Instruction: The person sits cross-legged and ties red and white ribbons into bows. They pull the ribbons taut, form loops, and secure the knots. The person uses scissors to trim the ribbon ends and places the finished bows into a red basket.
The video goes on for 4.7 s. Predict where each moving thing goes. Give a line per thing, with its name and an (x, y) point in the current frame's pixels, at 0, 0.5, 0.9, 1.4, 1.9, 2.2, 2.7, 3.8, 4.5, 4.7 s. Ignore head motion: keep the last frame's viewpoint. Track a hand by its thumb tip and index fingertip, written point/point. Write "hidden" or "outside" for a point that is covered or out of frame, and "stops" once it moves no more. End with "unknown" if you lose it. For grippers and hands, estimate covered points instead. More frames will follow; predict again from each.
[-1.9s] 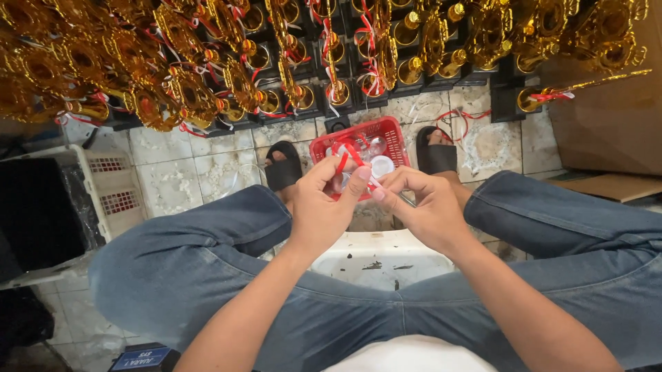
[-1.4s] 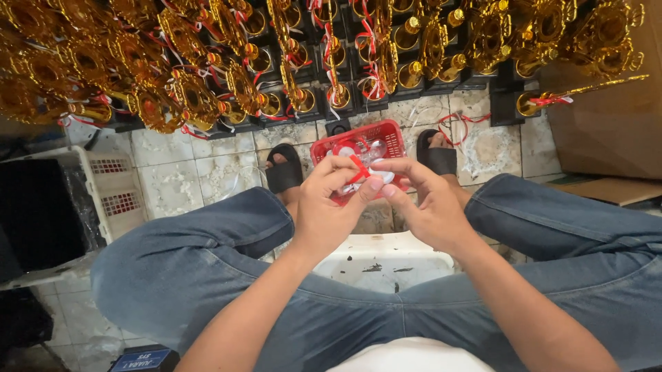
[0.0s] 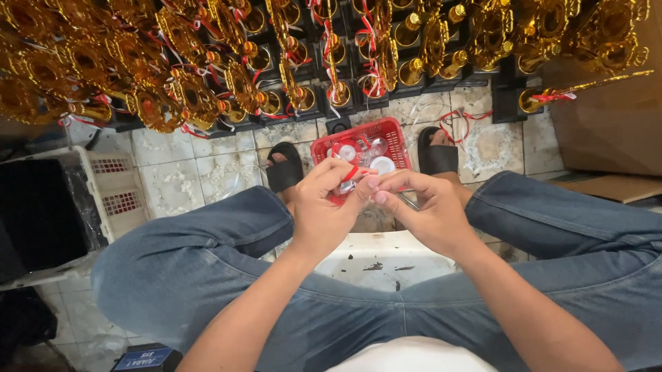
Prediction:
red and white ribbon pair: (354, 179) (356, 181) (356, 184) (365, 176) (370, 173) (370, 173) (369, 175) (373, 172) (369, 175) (368, 174)
left hand: (376, 178)/(371, 177) (377, 181)/(373, 179) (377, 182)/(374, 178) (356, 175)/(374, 147) (369, 182)/(384, 147) (382, 180)/(385, 161) (376, 178)/(385, 167) (380, 182)/(384, 167) (372, 179)/(378, 170) (372, 180)/(377, 170)
right hand: (376, 198)/(372, 193) (378, 192)/(371, 185) (375, 195)/(370, 189) (368, 194)/(361, 187) (369, 185)/(361, 176) (373, 188)/(368, 178) (370, 188)/(366, 180) (373, 185)/(369, 182) (368, 188)/(366, 185) (367, 188)/(365, 186)

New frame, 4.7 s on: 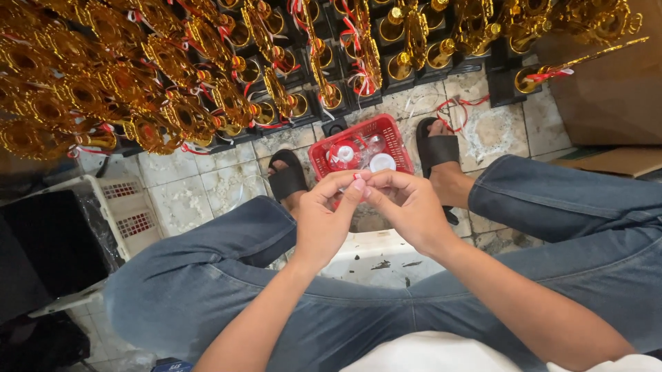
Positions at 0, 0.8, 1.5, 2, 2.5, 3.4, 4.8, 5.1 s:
red and white ribbon pair: (358, 177) (344, 178) (251, 187) (178, 289) (193, 329) (201, 323) (193, 349) (205, 363)
left hand: (362, 182)/(366, 172) (324, 161)/(334, 151) (146, 156)/(144, 139) outside outside outside outside outside
right hand: (359, 190)/(357, 188) (362, 191)/(355, 198) (357, 218)/(351, 235) (362, 237)/(359, 247) (373, 266)/(374, 273) (373, 223)/(372, 215) (356, 243)/(358, 246) (352, 268)/(354, 272)

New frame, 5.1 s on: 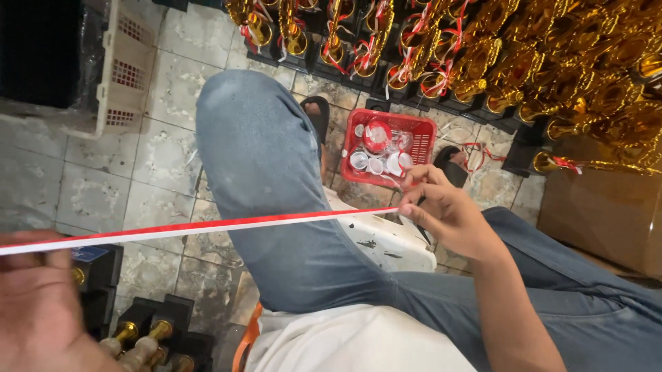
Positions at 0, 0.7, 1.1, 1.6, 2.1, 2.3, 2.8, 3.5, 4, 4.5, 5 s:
red and white ribbon pair: (207, 226) (306, 247) (283, 256) (346, 239) (364, 234) (376, 228) (364, 226) (385, 220) (381, 212) (382, 211) (393, 192)
left hand: outside (200, 229)/(210, 224) (142, 247)/(140, 241) (84, 228)/(78, 219) (437, 204)/(435, 193) (445, 199)/(442, 180) (439, 190)/(440, 181) (453, 181)/(449, 173) (452, 154)/(447, 147) (459, 142)/(451, 135) (429, 110)/(423, 104)
right hand: (404, 208)/(400, 214) (398, 223)/(401, 221) (408, 212)/(408, 213) (412, 210)/(415, 212) (436, 194)/(441, 192) (443, 188)/(446, 188) (452, 188)/(452, 189) (469, 183)/(473, 183) (486, 154)/(496, 145) (412, 173)/(405, 175) (385, 253)/(352, 275)

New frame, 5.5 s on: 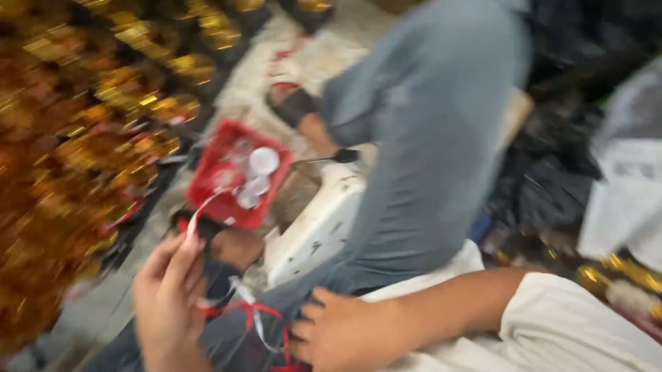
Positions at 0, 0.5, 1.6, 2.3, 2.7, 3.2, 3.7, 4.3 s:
red and white ribbon pair: (251, 308) (277, 301) (245, 317) (239, 333) (243, 323) (244, 314) stops
black-handled scissors: (333, 157) (333, 157) hidden (240, 143) (236, 265) (214, 278) (213, 272) (212, 270)
left hand: (191, 244)/(191, 240) (209, 253)/(211, 252) (189, 281)/(193, 281) (183, 295)/(185, 301) (167, 294)/(166, 296) (175, 283)/(175, 285) (190, 273)/(192, 272) (189, 272)/(193, 272)
right hand: (315, 366)/(300, 348) (462, 167)/(446, 175) (341, 162)/(355, 133) (246, 145)/(235, 152) (254, 297)/(233, 286) (218, 299)/(237, 300) (212, 287)/(238, 291) (217, 287)/(242, 290)

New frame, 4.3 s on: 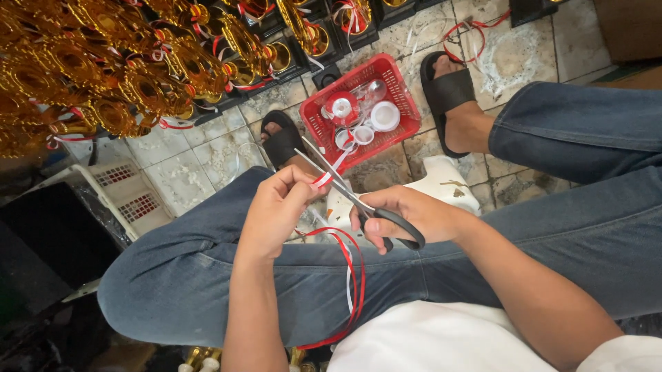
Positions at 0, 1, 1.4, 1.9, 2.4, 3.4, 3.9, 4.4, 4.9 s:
red and white ribbon pair: (350, 258) (349, 258) (339, 261) (319, 284) (309, 285) (335, 164) (483, 163) hidden hidden
black-handled scissors: (362, 206) (363, 189) (403, 189) (421, 167) (383, 169) (406, 173) stops
single red ribbon strand: hidden hidden hidden hidden hidden (225, 217) (152, 261) (249, 242) outside
left hand: (316, 187)/(320, 190) (304, 184)/(307, 187) (305, 172)/(307, 169) (298, 182)/(300, 175) (287, 193)/(286, 181) (162, 212)/(149, 213) (142, 352)/(149, 346) (252, 272)/(244, 272) unknown
right hand: (361, 225)/(372, 240) (355, 218)/(357, 210) (415, 208)/(419, 195) (419, 180)/(419, 167) (383, 179)/(389, 167) (445, 93)/(457, 102) unknown

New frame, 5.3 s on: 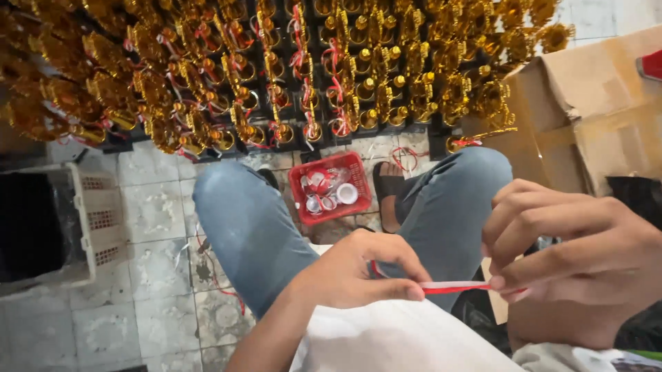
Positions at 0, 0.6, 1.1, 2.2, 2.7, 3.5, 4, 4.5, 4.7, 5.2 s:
red and white ribbon pair: (455, 286) (435, 237) (410, 207) (387, 188) (386, 190) (377, 202) (373, 201) (367, 201) (369, 204) (378, 214)
left hand: (423, 293)/(428, 285) (349, 241)/(353, 235) (273, 223)/(277, 224) (268, 216)/(274, 215) (260, 216)/(263, 214) (247, 215)/(250, 227) (236, 218)/(239, 228) (232, 226)/(231, 220) (234, 231)/(236, 226) (239, 239)/(245, 242)
right hand: (518, 296)/(493, 285) (549, 239)/(538, 235) (566, 187)/(557, 184) (515, 154)/(512, 158) (518, 160)/(515, 159) (518, 177)/(511, 176) (516, 182)/(513, 175) (493, 178)/(501, 173) (492, 177)/(496, 166) (507, 190)/(508, 187)

